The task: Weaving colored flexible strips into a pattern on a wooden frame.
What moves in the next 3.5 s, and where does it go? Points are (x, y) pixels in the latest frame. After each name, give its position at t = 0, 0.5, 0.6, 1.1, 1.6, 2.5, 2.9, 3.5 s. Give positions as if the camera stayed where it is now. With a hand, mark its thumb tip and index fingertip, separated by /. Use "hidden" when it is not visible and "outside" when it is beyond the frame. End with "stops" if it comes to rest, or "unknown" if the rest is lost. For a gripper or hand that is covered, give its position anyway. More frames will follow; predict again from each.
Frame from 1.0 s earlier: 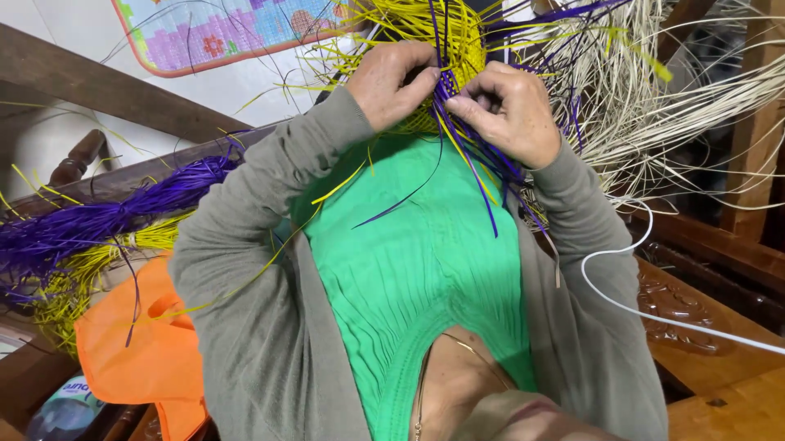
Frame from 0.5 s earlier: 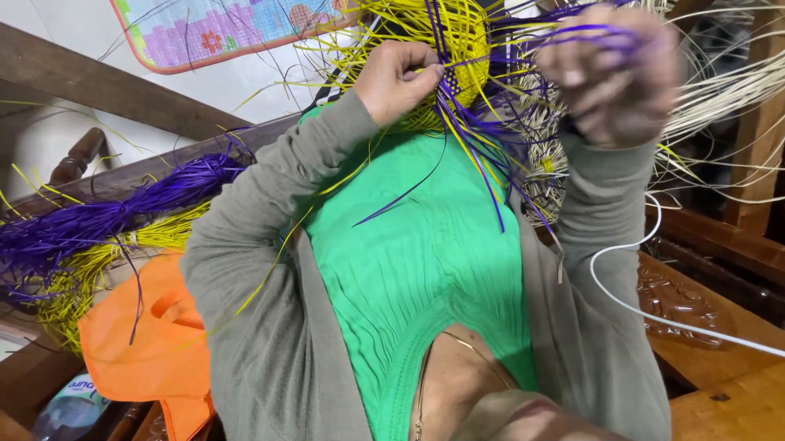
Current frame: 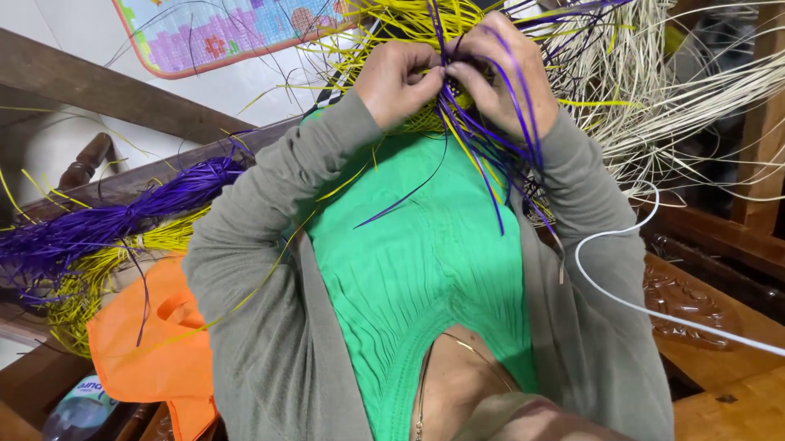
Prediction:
left hand: (439, 74)/(430, 85) (436, 71)/(446, 79) (443, 68)/(442, 83) (444, 71)/(432, 78) (445, 73)/(434, 87) (440, 70)/(423, 84) (458, 61)/(431, 80) (448, 69)/(434, 78)
right hand: (448, 64)/(452, 51) (449, 73)/(450, 69) (449, 81)/(448, 77) (460, 54)/(458, 46) (459, 61)/(457, 61) (456, 104)/(455, 92) (471, 86)/(470, 78) (455, 46)/(452, 45)

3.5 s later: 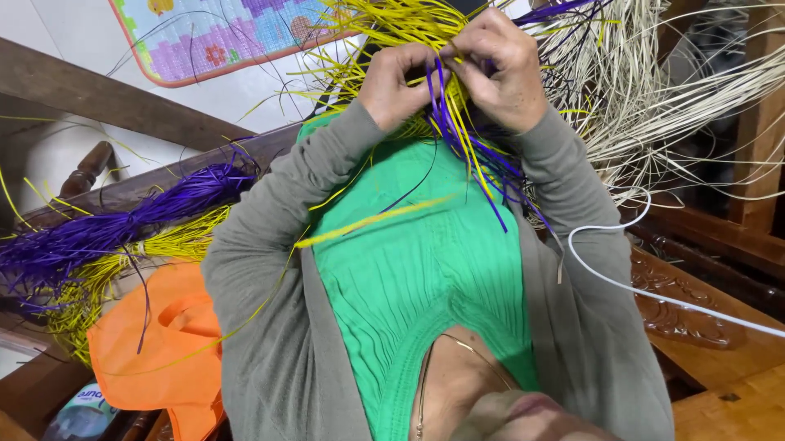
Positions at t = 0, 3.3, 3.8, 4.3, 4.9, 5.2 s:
yellow and purple woven piece: (446, 76) (441, 58) (457, 84) (466, 76) (478, 68) (479, 65)
right hand: (451, 52)/(449, 51) (415, 126)/(454, 22) (465, 147)/(479, 92) (450, 141)/(489, 82) (451, 151)/(497, 79) (476, 145)/(514, 58)

